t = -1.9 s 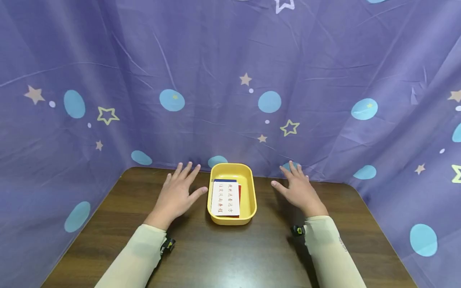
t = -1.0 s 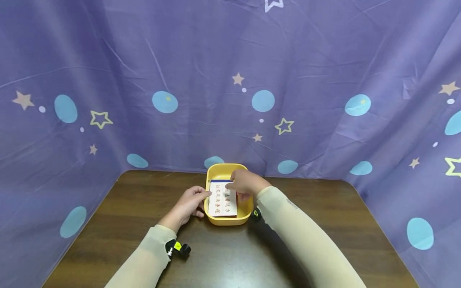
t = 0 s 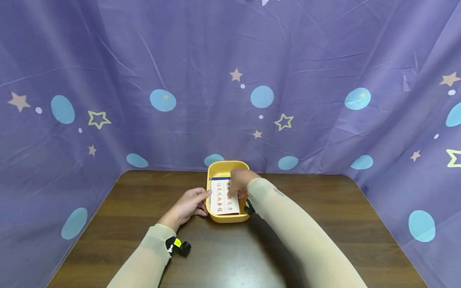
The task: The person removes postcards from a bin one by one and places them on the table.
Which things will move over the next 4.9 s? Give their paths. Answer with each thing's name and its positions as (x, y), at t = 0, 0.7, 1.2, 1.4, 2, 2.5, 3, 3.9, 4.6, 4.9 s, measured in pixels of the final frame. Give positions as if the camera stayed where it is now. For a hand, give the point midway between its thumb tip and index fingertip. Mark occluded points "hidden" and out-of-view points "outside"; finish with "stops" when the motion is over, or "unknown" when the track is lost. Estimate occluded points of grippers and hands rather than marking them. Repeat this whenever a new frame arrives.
white postcard with red calligraphy: (225, 197) (226, 187) (259, 175) (274, 179) (276, 192) (275, 194) (273, 194) (264, 192) stops
right hand: (226, 193) (227, 177) (263, 167) (277, 172) (279, 190) (280, 190) (280, 189) (232, 171) (221, 188) (221, 190)

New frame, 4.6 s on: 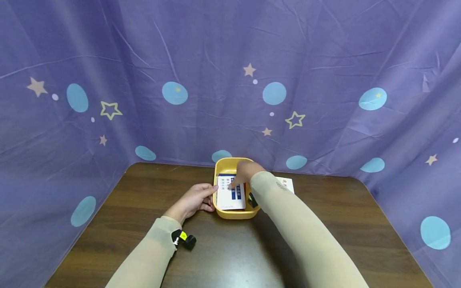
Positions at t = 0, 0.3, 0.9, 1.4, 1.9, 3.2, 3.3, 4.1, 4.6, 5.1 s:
white postcard with two blue text bars: (231, 193) (231, 193) (231, 191) (233, 183) (247, 176) (283, 190) (283, 190) (278, 190) stops
right hand: (228, 184) (229, 187) (232, 185) (234, 177) (246, 170) (284, 188) (283, 188) (277, 186) stops

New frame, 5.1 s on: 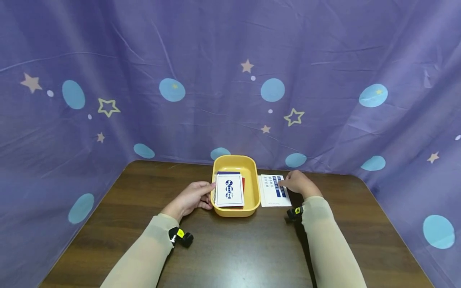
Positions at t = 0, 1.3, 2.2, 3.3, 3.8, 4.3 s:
white postcard with blue emblem and border: (230, 190) (230, 190) (226, 191) (252, 170) (278, 174) (283, 180)
right hand: (278, 185) (229, 173) (234, 182) (256, 162) (280, 168) (283, 174)

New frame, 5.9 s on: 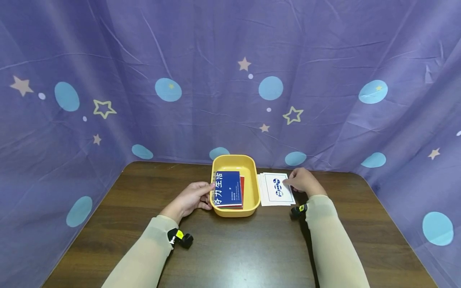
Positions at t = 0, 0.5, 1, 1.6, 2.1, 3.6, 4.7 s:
white postcard with blue emblem and border: (279, 188) (269, 193) stops
blue postcard with four large white characters along its edge: (228, 188) (228, 188) (228, 188) (228, 188) (228, 190) (238, 175) (285, 182)
right hand: (283, 182) (278, 176) (250, 168) (225, 172) (224, 180) (238, 165) (285, 173)

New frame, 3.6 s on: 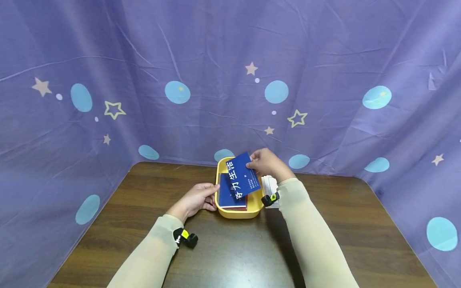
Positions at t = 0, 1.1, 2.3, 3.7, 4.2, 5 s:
blue postcard with four large white characters along its edge: (243, 176) (289, 183) (287, 190) (280, 188) stops
right hand: (243, 166) (289, 175) (288, 184) (252, 169) (232, 173) (230, 181)

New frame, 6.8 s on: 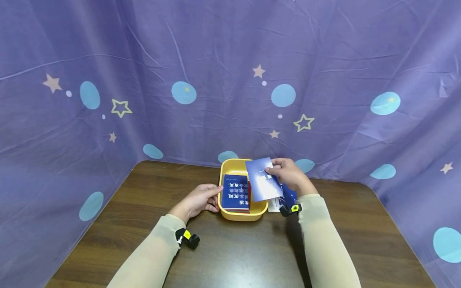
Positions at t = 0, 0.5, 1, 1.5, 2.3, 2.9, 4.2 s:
blue postcard with small central white text: (264, 179) (290, 177) (298, 187) (294, 191) (293, 194) (293, 194) (281, 196)
right hand: (260, 167) (289, 168) (295, 179) (293, 186) (294, 190) (294, 185) (250, 173)

